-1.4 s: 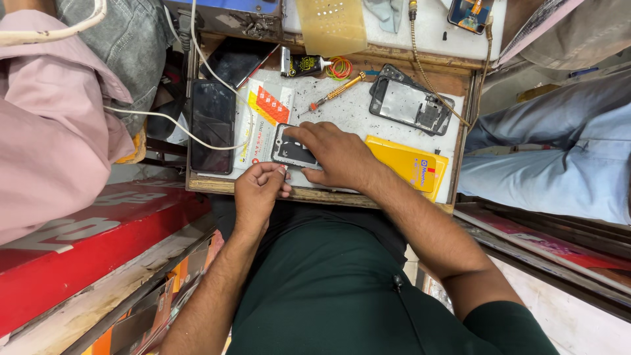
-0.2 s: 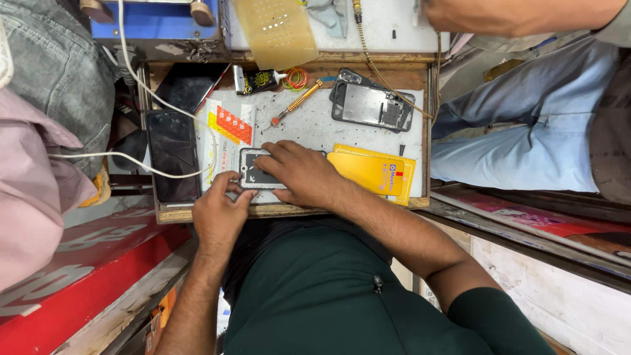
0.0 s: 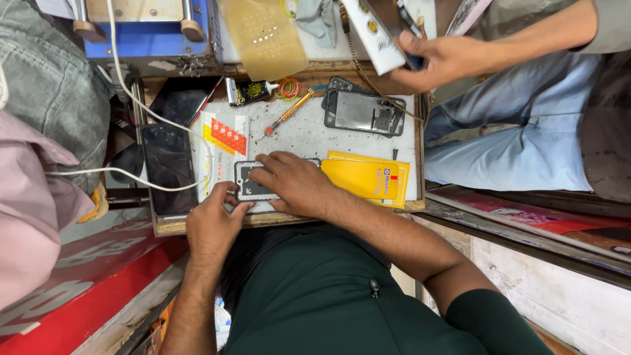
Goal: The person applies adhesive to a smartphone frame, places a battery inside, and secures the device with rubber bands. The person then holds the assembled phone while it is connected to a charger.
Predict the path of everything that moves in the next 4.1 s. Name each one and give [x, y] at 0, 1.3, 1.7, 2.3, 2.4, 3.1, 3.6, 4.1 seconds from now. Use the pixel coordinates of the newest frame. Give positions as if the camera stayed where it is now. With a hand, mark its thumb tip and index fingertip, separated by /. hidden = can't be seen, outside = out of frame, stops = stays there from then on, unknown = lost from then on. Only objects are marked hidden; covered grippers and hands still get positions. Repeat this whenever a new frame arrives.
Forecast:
open smartphone frame: [262, 180] [277, 179] stops
black phone housing with silver plate: [365, 112] [375, 87] [354, 105] [348, 119] [343, 128] [352, 113] stops
dark phone back cover: [337, 87] [337, 87] [327, 98] [318, 117] [317, 117] [314, 123] stops
gold screwdriver: [291, 110] [284, 95] [275, 112] [272, 114] [268, 114] [278, 116] stops
white packet with orange and yellow stripes: [221, 150] [221, 150] [221, 150] [221, 150] [221, 150] [231, 135] [212, 116] [190, 108]
left hand: [251, 204]/[234, 188] [270, 122]/[265, 117] [264, 134]/[258, 127] [260, 138]/[254, 131] [255, 138]/[250, 131] [228, 91]/[228, 83] [228, 125]/[199, 90] [211, 118]/[185, 84]
right hand: [275, 205]/[252, 175] [384, 118]/[386, 70] [363, 134]/[360, 83] [364, 147]/[369, 97] [355, 155]/[359, 103] [363, 140]/[361, 102] [350, 195]/[331, 150] [342, 201]/[325, 163]

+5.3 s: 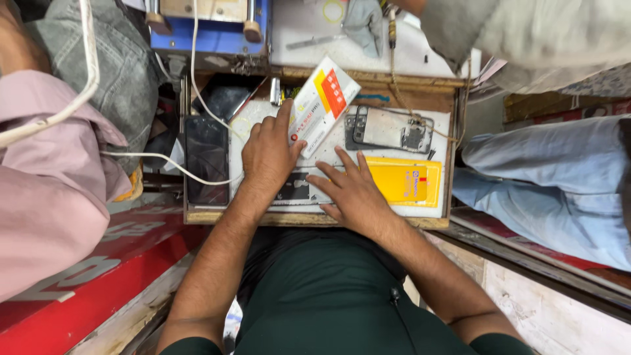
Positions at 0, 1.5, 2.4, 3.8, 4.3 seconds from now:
white packet with orange and yellow stripes: [321, 105] [285, 119] stops
left hand: [300, 146]/[285, 107] [250, 135]/[247, 126] [249, 152]/[235, 130] [260, 163]/[255, 152] [294, 147]/[291, 137]
right hand: [324, 209]/[309, 178] [373, 190]/[368, 173] [388, 190]/[385, 172] [396, 187]/[394, 169] [412, 178]/[412, 164]

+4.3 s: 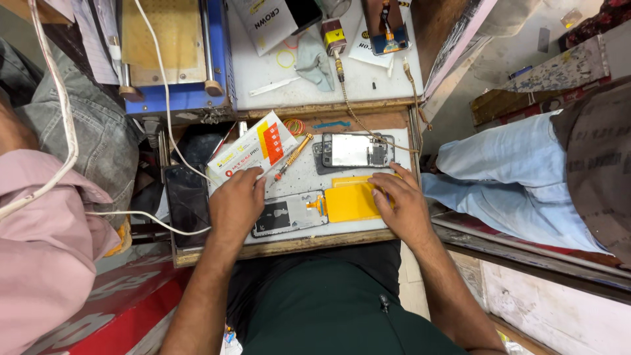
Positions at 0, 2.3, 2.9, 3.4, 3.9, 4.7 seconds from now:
white packet with orange and yellow stripes: [252, 154] [252, 157] [252, 157] [252, 157] [249, 151] [276, 73]
black adhesive tube: [241, 131] [241, 131] [241, 131] [241, 131] [241, 131] [240, 155]
left hand: [265, 181]/[260, 172] [376, 17]/outside [246, 198]/[243, 189] [239, 199]/[236, 192] [216, 170]/[205, 156] [221, 150]/[212, 151]
right hand: [375, 193]/[373, 180] [388, 199]/[387, 194] [381, 161]/[378, 155] [361, 96]/[358, 89] [286, 150]/[282, 127] [329, 91]/[347, 54]

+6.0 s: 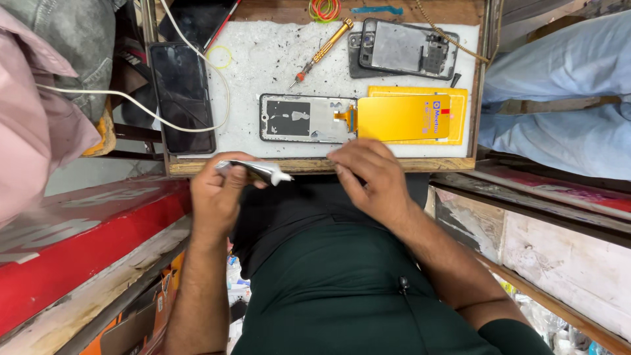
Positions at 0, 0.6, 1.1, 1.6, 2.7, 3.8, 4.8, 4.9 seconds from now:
open smartphone frame: [308, 118] [289, 118] [305, 110] stops
black adhesive tube: [252, 171] [286, 156] [217, 166] [238, 158] [339, 107] [340, 107] [333, 105] [334, 106]
left hand: [242, 167]/[252, 159] [280, 146]/[287, 141] [200, 157]/[217, 155] [218, 147]/[236, 149] [326, 115]/[333, 94] [324, 117]/[333, 97] [318, 115]/[326, 94] [317, 115]/[326, 94]
right hand: [337, 168]/[332, 153] [266, 92]/[271, 86] [327, 100]/[331, 109] [326, 195]/[333, 187] [320, 192]/[317, 174] [321, 192]/[319, 178] [321, 187]/[317, 169] [320, 187]/[316, 169]

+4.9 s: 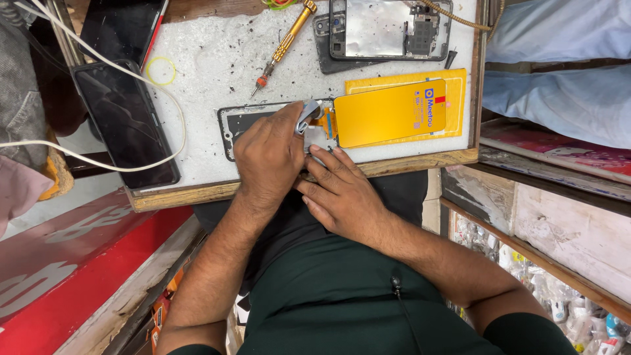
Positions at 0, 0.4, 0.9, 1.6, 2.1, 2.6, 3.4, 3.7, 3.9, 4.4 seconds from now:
black adhesive tube: [308, 114] [304, 115] [297, 117] [283, 117] [269, 118] [250, 119] [223, 122] [211, 122] [205, 122] [205, 128]
left hand: [290, 125]/[296, 102] [289, 125]/[293, 102] [283, 130]/[287, 105] [272, 129]/[273, 106] [257, 132]/[258, 107] [240, 132]/[239, 110] [216, 135]/[210, 113] [207, 129]/[197, 115] [200, 133]/[189, 118] [203, 136]/[188, 127]

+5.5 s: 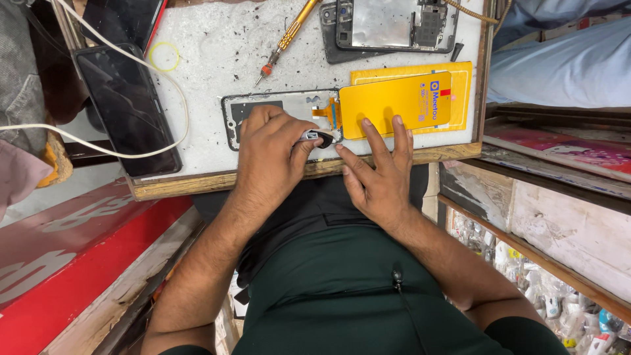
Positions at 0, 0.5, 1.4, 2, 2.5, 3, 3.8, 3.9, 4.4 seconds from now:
black adhesive tube: [317, 137] [319, 137] [310, 137] [305, 138] [308, 138] [303, 138] [296, 139] [294, 139] [281, 141]
left hand: [319, 140]/[313, 131] [322, 140]/[316, 132] [313, 141]/[304, 129] [307, 141]/[300, 131] [311, 141]/[302, 130] [305, 142]/[298, 132] [298, 141]/[291, 132] [296, 142]/[288, 132] [282, 142]/[273, 136]

